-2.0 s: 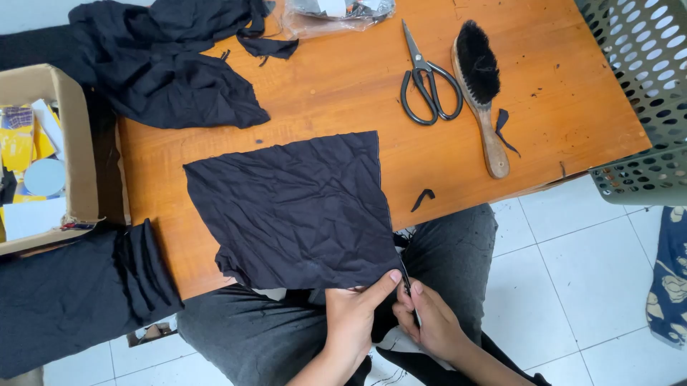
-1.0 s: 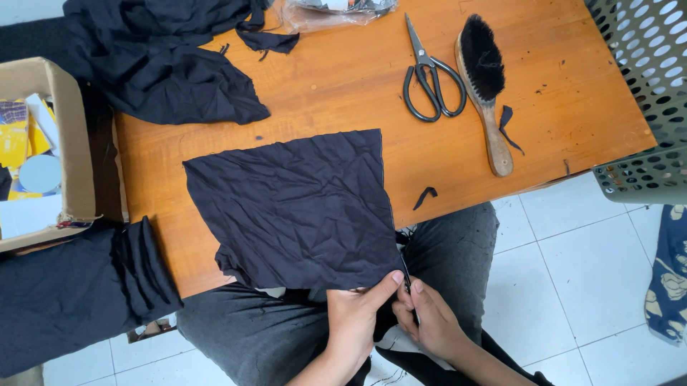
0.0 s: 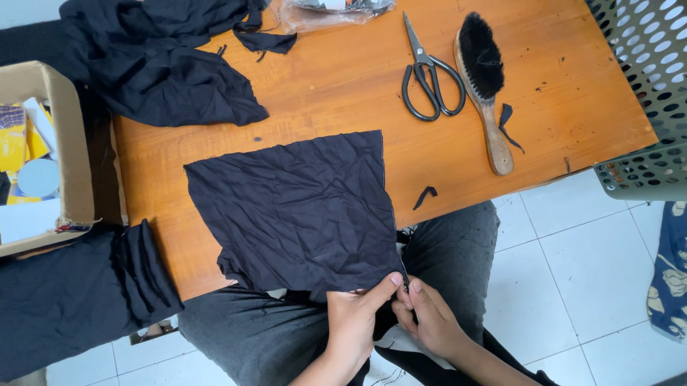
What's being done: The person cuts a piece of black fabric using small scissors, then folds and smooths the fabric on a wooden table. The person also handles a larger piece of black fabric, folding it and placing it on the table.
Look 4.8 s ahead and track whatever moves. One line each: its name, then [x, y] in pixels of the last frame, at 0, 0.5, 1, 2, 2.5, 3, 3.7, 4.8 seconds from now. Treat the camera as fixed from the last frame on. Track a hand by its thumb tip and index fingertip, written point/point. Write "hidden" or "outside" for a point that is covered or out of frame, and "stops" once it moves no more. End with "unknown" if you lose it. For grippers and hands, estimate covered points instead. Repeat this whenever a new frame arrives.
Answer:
black fabric piece: [299, 214] [299, 214] [301, 213] [308, 213] [309, 212] [311, 210] stops
small thread snips with white handle: [407, 283] [434, 265] [422, 274] [426, 291] [422, 299] [421, 295] [419, 294] [419, 288]
left hand: [398, 276]/[388, 271] [393, 276]/[386, 281] [389, 268]/[395, 256] [400, 263]/[383, 240] [407, 271]/[393, 255] [409, 276]/[396, 266] [400, 264]/[389, 249] [407, 266]/[391, 251]
right hand: [415, 282]/[407, 312] [424, 271]/[417, 289] [401, 282]/[406, 291] [433, 280]/[416, 308] [426, 288]/[416, 320] [426, 283]/[414, 317] stops

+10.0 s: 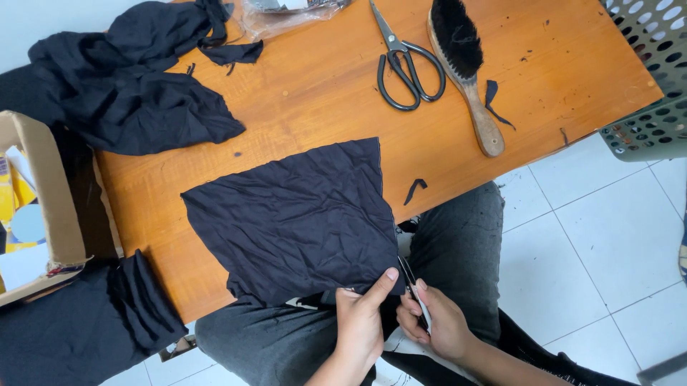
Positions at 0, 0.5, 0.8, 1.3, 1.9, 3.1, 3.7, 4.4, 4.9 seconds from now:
small thread snips with white handle: [414, 292] [417, 290] [417, 289] [415, 287] [418, 286] [416, 282] [417, 280] [417, 279] [427, 277]
left hand: [395, 271]/[375, 249] [402, 277]/[393, 268] [402, 278]/[394, 269] [405, 280]/[382, 255] [406, 282]/[385, 257] [399, 280]/[388, 261] [399, 279]/[387, 259] [400, 280]/[388, 260] [396, 276]/[374, 250]
right hand: [418, 281]/[414, 317] [420, 277]/[417, 321] [421, 278]/[416, 315] [420, 277]/[417, 317] [423, 276]/[418, 320] [422, 275]/[419, 317] [423, 274]/[422, 322] [421, 273]/[420, 318] [430, 267]/[425, 301]

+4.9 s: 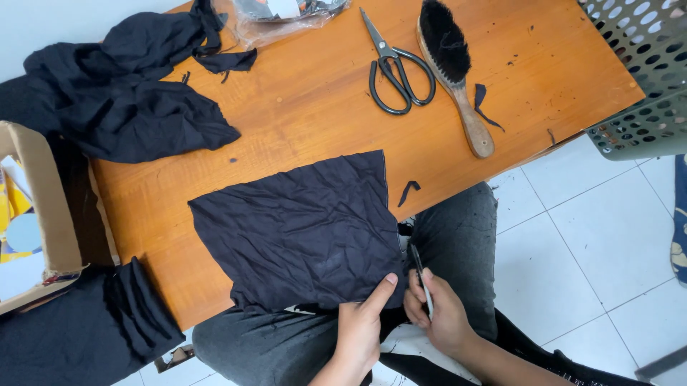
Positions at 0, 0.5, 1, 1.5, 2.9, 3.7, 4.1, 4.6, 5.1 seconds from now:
black fabric piece: [303, 235] [303, 238] [295, 238] [241, 252] [235, 261] [246, 241] [243, 249] [230, 256] [226, 261]
small thread snips with white handle: [422, 279] [436, 254] [426, 238] [390, 244] [391, 264] [400, 247] [409, 253] [422, 251] [372, 266]
left hand: [391, 278]/[370, 253] [403, 301]/[412, 306] [366, 236]/[361, 185] [296, 245]/[267, 195] [299, 265]/[273, 205] [292, 239]/[260, 188] [289, 239]/[259, 191] [290, 245]/[257, 195] [325, 256]/[299, 214]
right hand: [425, 268]/[420, 302] [394, 268]/[422, 271] [387, 255]/[414, 259] [352, 265]/[379, 264] [353, 272]/[381, 277] [354, 258]/[366, 255] [362, 259]/[397, 262] [386, 245]/[411, 257] [370, 254]/[366, 281]

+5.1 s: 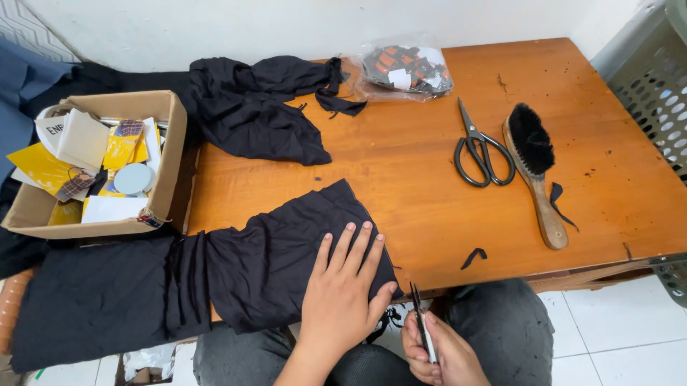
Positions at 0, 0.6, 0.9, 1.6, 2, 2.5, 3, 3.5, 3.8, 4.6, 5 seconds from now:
left hand: [394, 284]/[381, 236] [380, 286]/[385, 287] [384, 295]/[387, 294] [392, 296]/[393, 296] [390, 295]/[395, 296] [391, 297]/[396, 296] stops
right hand: [423, 309]/[413, 336] [423, 300]/[415, 342] stops

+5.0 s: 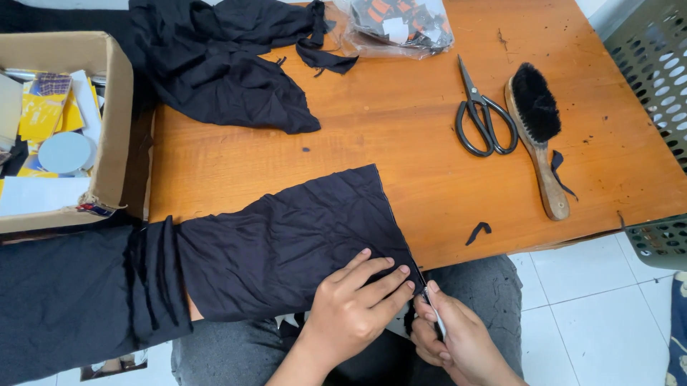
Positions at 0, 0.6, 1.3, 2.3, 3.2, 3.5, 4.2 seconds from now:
left hand: [401, 289]/[410, 287] [400, 287]/[410, 287] [397, 291]/[410, 291] [403, 300]/[411, 300] [406, 304]/[411, 301] [408, 306]/[411, 304] [411, 310]/[410, 307]

